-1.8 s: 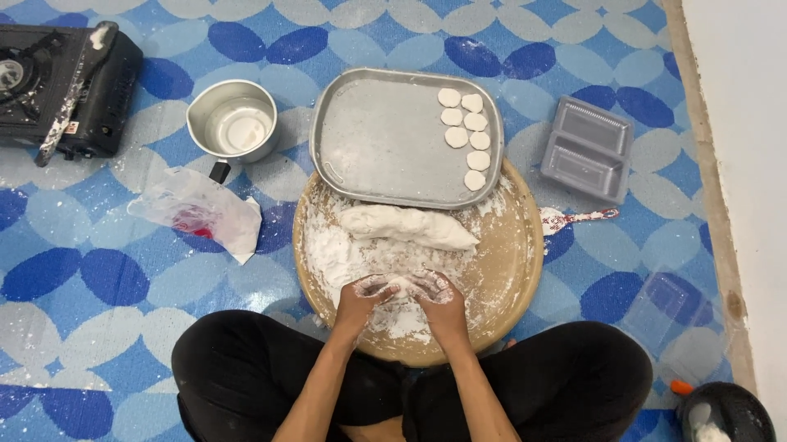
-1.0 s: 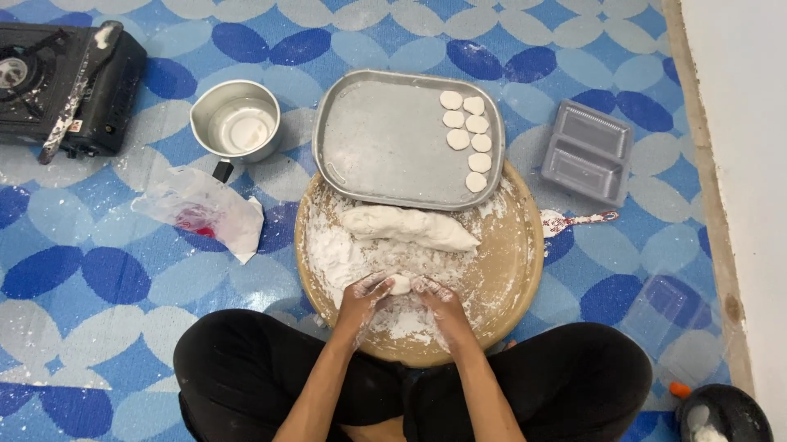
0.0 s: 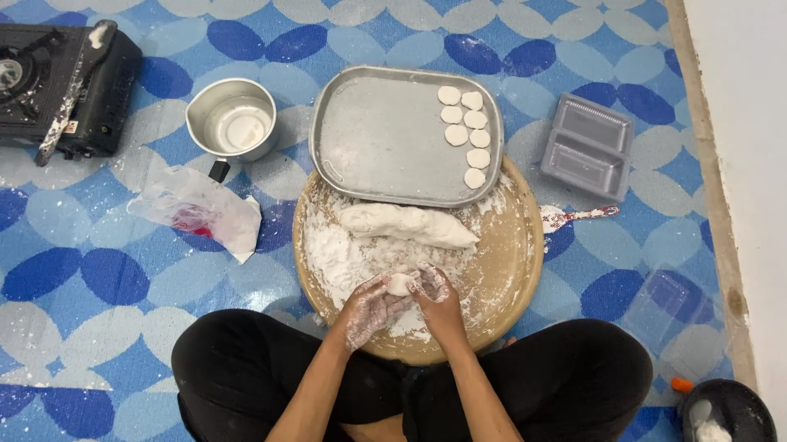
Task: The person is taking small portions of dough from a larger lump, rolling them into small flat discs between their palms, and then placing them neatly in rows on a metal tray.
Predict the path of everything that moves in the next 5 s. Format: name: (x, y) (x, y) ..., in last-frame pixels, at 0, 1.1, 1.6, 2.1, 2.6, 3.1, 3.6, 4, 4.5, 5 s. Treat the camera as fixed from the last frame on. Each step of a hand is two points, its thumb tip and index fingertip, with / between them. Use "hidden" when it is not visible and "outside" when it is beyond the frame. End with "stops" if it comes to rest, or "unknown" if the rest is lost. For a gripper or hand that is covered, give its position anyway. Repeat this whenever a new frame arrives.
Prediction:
left hand: (384, 285)/(395, 279) (399, 283)/(395, 299) (405, 305)/(399, 286) (387, 282)/(383, 277) (394, 295)/(392, 284) (393, 294)/(389, 276) (395, 291)/(396, 280) (403, 297)/(399, 283) (400, 293)/(399, 282) (399, 288)/(396, 279)

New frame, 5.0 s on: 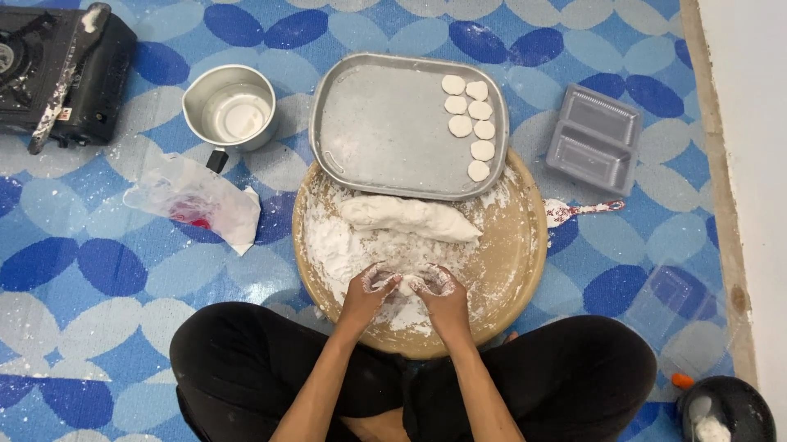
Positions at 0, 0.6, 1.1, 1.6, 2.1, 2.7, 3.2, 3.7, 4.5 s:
left hand: (400, 283)/(396, 274) (396, 283)/(396, 273) (396, 281)/(393, 275) (395, 285)/(398, 274) (391, 277)/(395, 275) (396, 286)/(391, 276) (392, 295)/(389, 273) (396, 303)/(388, 268) (400, 287)/(376, 267)

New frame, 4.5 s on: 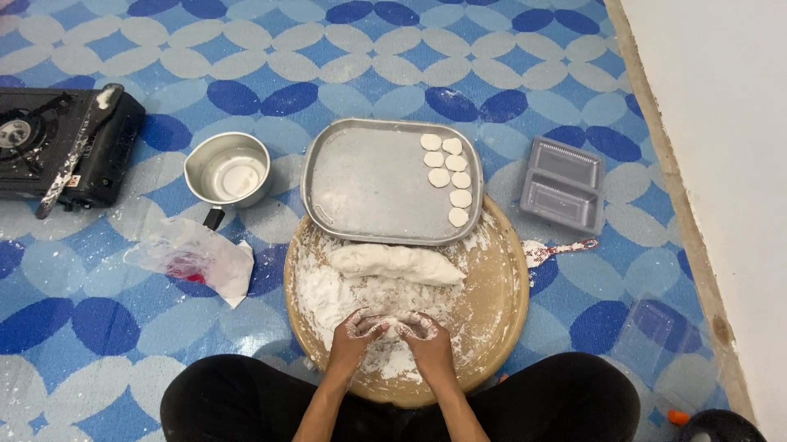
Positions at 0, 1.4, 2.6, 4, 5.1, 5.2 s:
small white dough disc: (391, 327) (392, 321) (364, 338) (393, 333) (395, 347) (392, 345)
left hand: (388, 330)/(365, 311) (377, 324)/(365, 302) (331, 304)/(331, 296) (387, 329)/(383, 326) (387, 340)/(377, 336) (381, 333)/(374, 327)
right hand: (402, 336)/(414, 317) (407, 330)/(421, 323) (381, 362)/(358, 340) (398, 350)/(406, 326) (414, 340)/(415, 331) (407, 348)/(410, 329)

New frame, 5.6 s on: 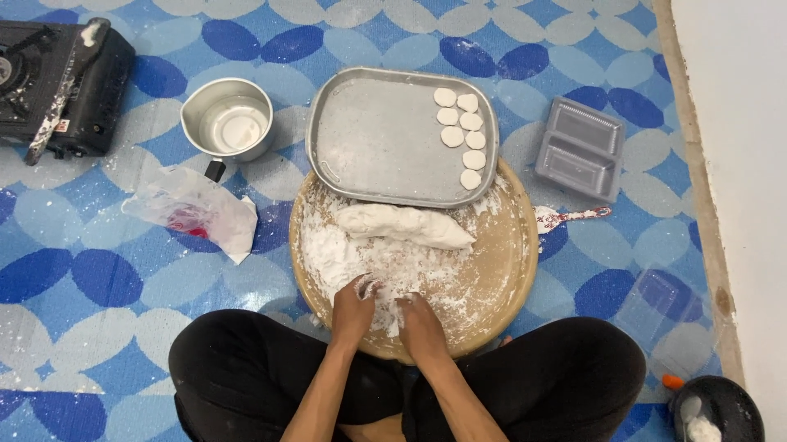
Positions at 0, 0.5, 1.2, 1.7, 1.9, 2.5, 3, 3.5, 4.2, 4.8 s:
small white dough disc: (391, 307) (385, 300) (380, 296) (391, 298) (391, 296) (394, 297) (394, 302) (400, 289) stops
left hand: (373, 298)/(378, 283) (376, 292)/(374, 275) (371, 284)/(370, 277) (374, 313)/(384, 282) (378, 315)/(385, 280) (382, 293)/(380, 286) (393, 296)/(384, 277) stops
right hand: (414, 330)/(399, 304) (408, 329)/(393, 296) (395, 319)/(385, 291) (395, 308)/(403, 285) (403, 307)/(412, 286) (405, 302)/(410, 290) (407, 301)/(410, 293) (405, 304)/(417, 286) (400, 314)/(412, 280) (408, 302)/(414, 288)

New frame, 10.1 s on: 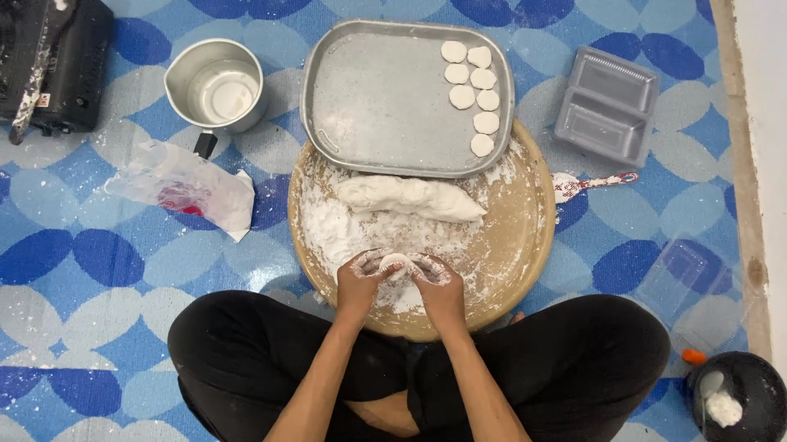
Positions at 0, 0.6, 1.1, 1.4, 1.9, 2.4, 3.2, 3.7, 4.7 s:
small white dough disc: (396, 264) (399, 267) (403, 263) (401, 263) (402, 266) (405, 265) (448, 131) (453, 124) (453, 124)
left hand: (398, 272)/(385, 254) (398, 269)/(383, 254) (398, 268)/(388, 256) (394, 265)/(385, 253) (398, 268)/(389, 254) (404, 262)/(391, 251) (452, 139)/(442, 112) (445, 138)/(441, 106) (453, 220)/(468, 192)
right hand: (409, 275)/(417, 259) (406, 280)/(417, 256) (408, 278)/(418, 254) (408, 279)/(420, 251) (410, 277)/(418, 258) (415, 265)/(421, 251) (467, 136)/(467, 124) (478, 128)/(485, 113) (469, 223)/(483, 204)

